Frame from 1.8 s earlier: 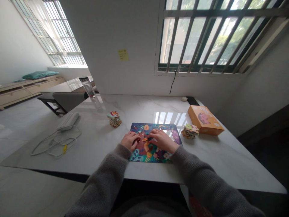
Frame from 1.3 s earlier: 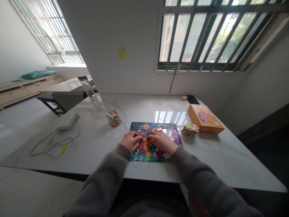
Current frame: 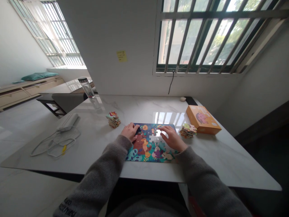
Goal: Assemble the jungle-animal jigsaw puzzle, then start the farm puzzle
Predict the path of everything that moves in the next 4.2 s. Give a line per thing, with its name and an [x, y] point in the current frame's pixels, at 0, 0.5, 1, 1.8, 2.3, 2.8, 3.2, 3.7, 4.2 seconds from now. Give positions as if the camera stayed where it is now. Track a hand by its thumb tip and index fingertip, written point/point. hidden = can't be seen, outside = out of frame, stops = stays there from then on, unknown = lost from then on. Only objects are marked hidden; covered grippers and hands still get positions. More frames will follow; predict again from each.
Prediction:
dark blue puzzle piece: [138, 130] [154, 132] [154, 134] [155, 131] [155, 133] [155, 133] [152, 137] stops
left hand: [136, 134]/[139, 128] [153, 133]/[148, 133] [153, 139]/[154, 130] [151, 138]/[154, 131] [150, 140]/[153, 134] [151, 140]/[153, 134] [146, 137]/[149, 136] [148, 139]/[149, 137] [150, 142]/[150, 136]
right hand: [161, 134]/[157, 130] [158, 133]/[157, 135] [159, 132]/[161, 137] [155, 135]/[157, 139] [157, 139]/[154, 130] [157, 139]/[154, 130] [158, 141]/[156, 135] [155, 142]/[153, 136] [156, 141]/[152, 136]

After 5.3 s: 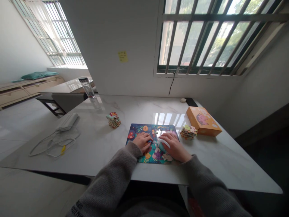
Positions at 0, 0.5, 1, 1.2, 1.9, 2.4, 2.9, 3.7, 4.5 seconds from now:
yellow-green puzzle pieces: [191, 129] [191, 129] [191, 129] [191, 129] [188, 128] [190, 125] [158, 135] [156, 134] [156, 134]
left hand: [150, 143]/[153, 142] [150, 143]/[152, 143] [123, 123]/[122, 116] [115, 119]/[110, 111] [148, 134]/[152, 130] [147, 133]/[151, 131] [157, 142]/[158, 134] [155, 138]/[153, 134] [154, 137]/[151, 135]
right hand: [163, 143]/[157, 138] [168, 145]/[163, 141] [167, 146]/[162, 142] [166, 147]/[161, 142] [185, 133]/[183, 124] [186, 127]/[185, 119] [157, 140]/[157, 139] [159, 138]/[157, 136] [159, 136]/[160, 133]

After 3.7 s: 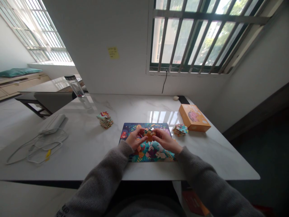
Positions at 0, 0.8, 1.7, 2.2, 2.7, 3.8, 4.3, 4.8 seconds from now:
yellow-green puzzle pieces: [149, 133] [148, 132] [146, 131] [144, 137] [148, 139] [146, 131] [137, 116] [136, 118]
pink and purple puzzle pieces: hidden hidden hidden [159, 138] [161, 146] stops
left hand: [148, 137]/[147, 132] [147, 135]/[144, 133] [146, 136]/[142, 133] [142, 138]/[144, 138] [143, 140]/[146, 140] [149, 133]/[149, 127] [138, 116]/[137, 114] [159, 137]/[159, 132]
right hand: [152, 137]/[150, 134] [152, 135]/[153, 131] [151, 137]/[151, 138] [164, 139]/[163, 140] [166, 155]/[166, 148] [150, 131]/[151, 129] [163, 129]/[162, 124] [171, 136]/[167, 135]

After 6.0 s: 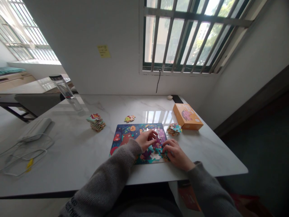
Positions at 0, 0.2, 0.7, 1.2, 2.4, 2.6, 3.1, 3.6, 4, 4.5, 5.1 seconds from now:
stack of puzzle pieces: [174, 130] [174, 130] [174, 130] [174, 130] [174, 130] [174, 130] [174, 130] [174, 130] [174, 130] [171, 127] [164, 117]
teal puzzle piece: [176, 128] [176, 128] [176, 128] [176, 128] [177, 129] [177, 129] [174, 129] [157, 140] stops
left hand: [157, 141]/[158, 136] [159, 147]/[160, 143] [160, 154]/[161, 143] [160, 156]/[161, 142] [160, 145]/[159, 143] [158, 141]/[158, 141] [160, 140]/[157, 140] [160, 139]/[156, 139] [157, 138]/[155, 138] stops
right hand: [169, 150]/[164, 153] [167, 147]/[164, 144] [163, 153]/[164, 147] [164, 154]/[165, 146] [178, 132]/[175, 128] [177, 131]/[175, 129] [178, 133]/[174, 132] [165, 146]/[159, 144] [177, 133]/[176, 129] [174, 130]/[168, 123] [166, 119]/[162, 112]

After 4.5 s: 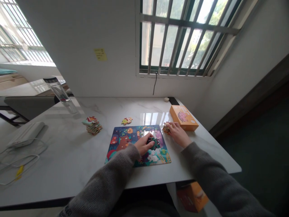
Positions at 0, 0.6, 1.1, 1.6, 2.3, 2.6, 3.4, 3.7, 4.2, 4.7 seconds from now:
stack of puzzle pieces: [168, 128] [161, 118] stops
pink and purple puzzle pieces: [153, 143] [152, 142] [139, 133] [138, 132] [133, 132] [129, 132] [132, 134] [132, 134] hidden hidden
teal puzzle piece: [154, 142] [153, 141] [143, 130] [142, 131] [144, 129] [146, 129] [142, 131] [141, 132] [142, 134] [142, 131]
left hand: [155, 142]/[153, 141] [154, 141]/[153, 141] [143, 133]/[140, 131] [143, 135]/[142, 128] [134, 131]/[133, 127] [127, 131]/[129, 127] [138, 136]/[139, 129] [138, 135]/[139, 131] [139, 136]/[140, 131] [140, 137]/[141, 127]
right hand: [171, 131]/[165, 125] [163, 121]/[159, 114] [150, 126]/[148, 126] [144, 132]/[143, 128] [146, 130]/[148, 131] [148, 129]/[148, 123] [144, 130]/[146, 131] [144, 132]/[146, 132] [144, 132]/[144, 131] [144, 133]/[142, 128]

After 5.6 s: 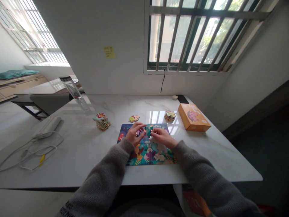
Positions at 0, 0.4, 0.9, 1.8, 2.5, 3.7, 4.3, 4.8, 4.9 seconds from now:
pink and purple puzzle pieces: [139, 133] [140, 134] [139, 133] [141, 133] hidden hidden [136, 133] [141, 130] [144, 132]
teal puzzle piece: [149, 130] [149, 131] [149, 133] [149, 132] [149, 139] stops
left hand: [145, 132]/[147, 126] [147, 136]/[149, 128] [145, 132]/[147, 129] [148, 136]/[147, 131] [142, 139]/[146, 142] [140, 136]/[145, 135] [132, 135]/[134, 133] [137, 134]/[138, 132] [140, 136]/[141, 134]
right hand: [150, 133]/[152, 136] [150, 133]/[152, 136] [150, 133]/[150, 130] [153, 134]/[151, 129] [155, 142]/[152, 140] [156, 143]/[152, 142] [156, 142]/[152, 140] [155, 139]/[151, 133] [154, 138]/[150, 130]

